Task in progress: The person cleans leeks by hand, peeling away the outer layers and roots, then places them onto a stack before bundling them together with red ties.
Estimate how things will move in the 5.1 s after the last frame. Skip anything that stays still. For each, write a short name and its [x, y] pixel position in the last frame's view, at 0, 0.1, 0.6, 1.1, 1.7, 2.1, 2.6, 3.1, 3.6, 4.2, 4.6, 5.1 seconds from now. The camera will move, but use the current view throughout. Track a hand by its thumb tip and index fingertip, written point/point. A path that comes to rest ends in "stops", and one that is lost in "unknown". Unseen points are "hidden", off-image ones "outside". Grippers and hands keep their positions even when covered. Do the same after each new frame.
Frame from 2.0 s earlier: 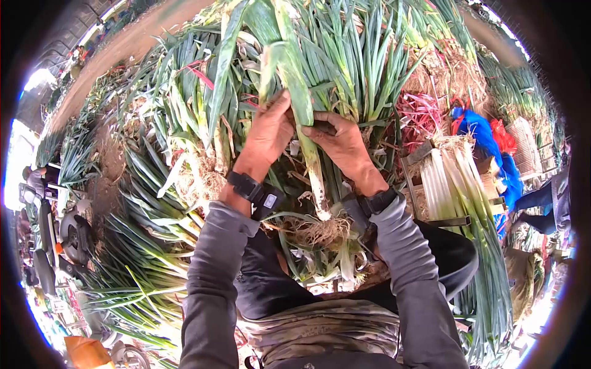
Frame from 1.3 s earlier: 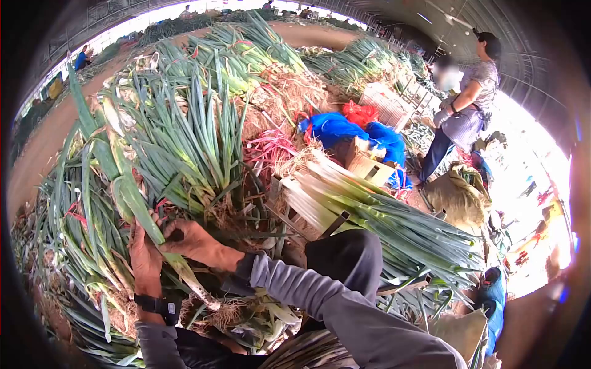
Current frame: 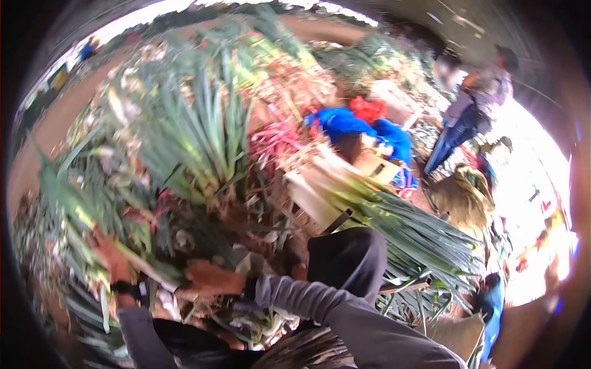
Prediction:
leek with long white stalk: [111, 244] [111, 244] [106, 252] [95, 242] [99, 251] [99, 245] [151, 208] [118, 224] [142, 217] [151, 217] [152, 218] [156, 220]
left hand: [92, 232]/[91, 226] [112, 237]/[99, 222] [81, 234]/[83, 235] [78, 233]/[75, 224] [83, 242]/[90, 240] [89, 233]/[88, 233] [154, 213]/[153, 204] [113, 211]/[112, 208] [130, 215]/[133, 207] [149, 214]/[140, 200] [142, 213]/[149, 206] [142, 211]/[144, 206]
right hand: [181, 291]/[196, 277] [186, 293]/[198, 279] [239, 309]/[239, 304] [227, 282]/[230, 268] [185, 295]/[191, 304] [238, 275]/[234, 287] [152, 204]/[159, 206] [213, 179]/[208, 197] [191, 208]/[204, 212] [153, 213]/[156, 207] [157, 229]/[158, 214] [151, 226]/[157, 216]

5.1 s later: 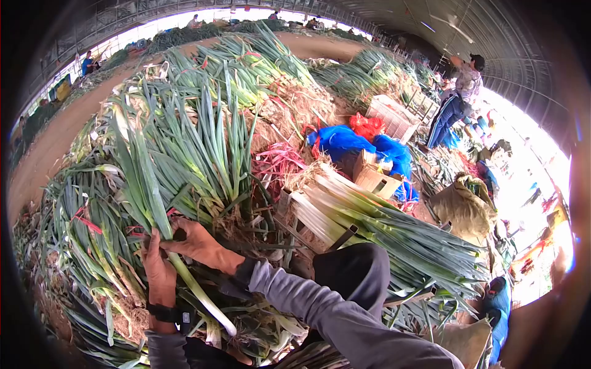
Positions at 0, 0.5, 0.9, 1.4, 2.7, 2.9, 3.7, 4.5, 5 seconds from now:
leek with long white stalk: [166, 240] [151, 238] [125, 250] [147, 243] [118, 250] [123, 253] [127, 273] [180, 218] [406, 127]
left hand: [152, 231]/[154, 226] [143, 233]/[150, 224] [111, 239]/[113, 233] [136, 232]/[134, 225] [103, 233]/[95, 230] [108, 238]/[100, 236] [85, 258]/[92, 252] [159, 233]/[168, 223] [193, 228]/[198, 225]
right hand: [162, 246]/[167, 236] [172, 237]/[170, 234] [250, 269]/[250, 259] [161, 257]/[161, 246] [211, 311]/[210, 308] [234, 323]/[234, 317] [218, 292]/[214, 288] [180, 222]/[178, 219] [400, 139]/[406, 125]

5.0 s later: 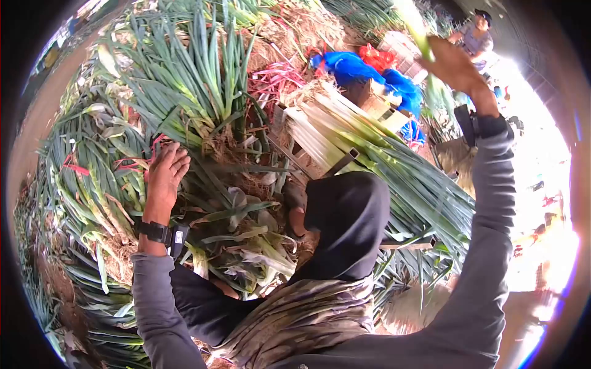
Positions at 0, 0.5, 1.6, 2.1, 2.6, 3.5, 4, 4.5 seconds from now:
leek with long white stalk: [427, 48] [378, 151] [368, 153] hidden hidden hidden hidden hidden
left hand: [171, 148]/[178, 144] [203, 152]/[207, 154] [335, 124]/[334, 117] [336, 129]/[334, 114] [335, 144]/[339, 121] [357, 125]/[358, 112] [354, 126]/[355, 117] [353, 126]/[355, 117]
right hand: [419, 58]/[426, 47] [378, 161]/[381, 154] [378, 170]/[370, 156] [375, 177]/[365, 162] [380, 179]/[387, 147] [388, 168]/[403, 147] [414, 158]/[421, 146] [414, 181]/[423, 164]

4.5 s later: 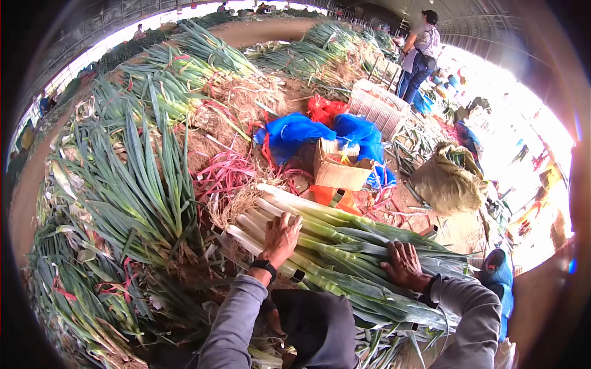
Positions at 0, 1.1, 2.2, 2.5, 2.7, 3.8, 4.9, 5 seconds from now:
leek with thick muddy roots: hidden hidden [115, 325] [115, 325] [115, 317] [124, 337] [97, 323] [101, 329]
left hand: [299, 228]/[299, 216] [255, 237]/[257, 230] [89, 366]/[89, 359] unknown
right hand: [383, 266]/[391, 242] [354, 269]/[336, 243] [170, 314]/[173, 309] [143, 335]/[147, 335] [138, 347]/[150, 347] [166, 354]/[176, 355] [113, 338]/[110, 321] [113, 339]/[111, 325]

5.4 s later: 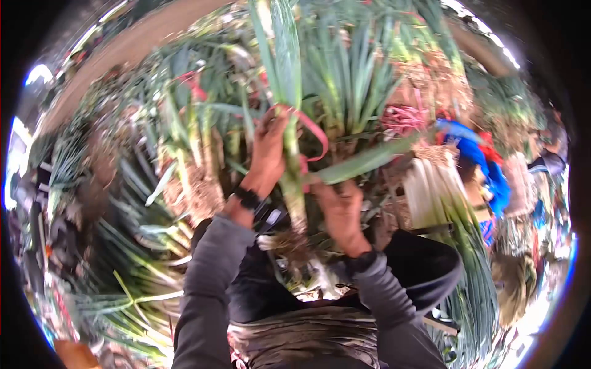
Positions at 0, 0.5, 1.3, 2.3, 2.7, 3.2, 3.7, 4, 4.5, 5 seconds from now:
leek with thick muddy roots: [290, 134] [280, 129] [317, 114] [175, 145] [130, 174] [149, 151] [174, 134] [188, 116] [181, 122] [225, 115]
red plastic tie: [312, 134] [276, 119] [319, 128] [353, 207] [358, 189] [352, 110] [343, 110] [61, 232] hidden hidden
left hand: [285, 114]/[287, 108] [273, 112]/[272, 112] [276, 120]/[274, 112] [129, 135]/[141, 135] [111, 166]/[103, 166] [129, 137]/[138, 133] [171, 128]/[179, 121] [187, 111]/[183, 105] [182, 117]/[179, 113] [215, 93]/[223, 89]
right hand: [316, 182]/[313, 175] [325, 204]/[334, 185] [317, 142]/[331, 127] [367, 207]/[371, 212] [379, 187]/[376, 183] [387, 130]/[384, 115] [349, 77]/[344, 68] [95, 346]/[87, 343] [164, 211]/[154, 186] [294, 168]/[285, 170]

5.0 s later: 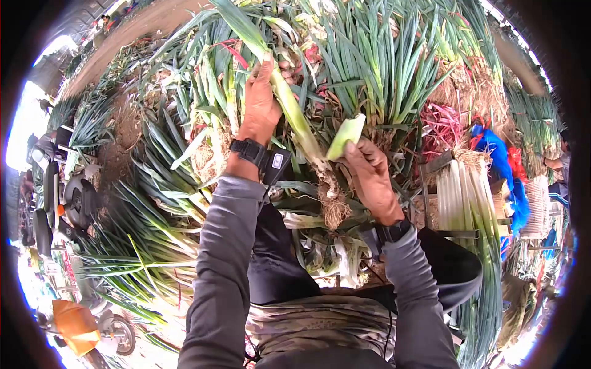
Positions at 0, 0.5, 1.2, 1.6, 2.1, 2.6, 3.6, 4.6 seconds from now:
leek with thick muddy roots: [275, 81] [279, 74] [336, 93] [336, 96] [319, 63] [280, 63] [313, 99] [281, 73]
left hand: [269, 56]/[276, 54] [274, 53]/[278, 53] [344, 94]/[335, 79] [343, 97]/[336, 85] [314, 64]/[313, 52] [271, 55]/[274, 47] [306, 74]/[308, 74] [279, 58]/[275, 51]
right hand: [348, 146]/[338, 146] [345, 223]/[345, 217] [346, 135]/[353, 126] [344, 147]/[350, 136] [372, 147]/[367, 143] [347, 157]/[343, 158] [351, 210]/[359, 211] [346, 165]/[347, 156]

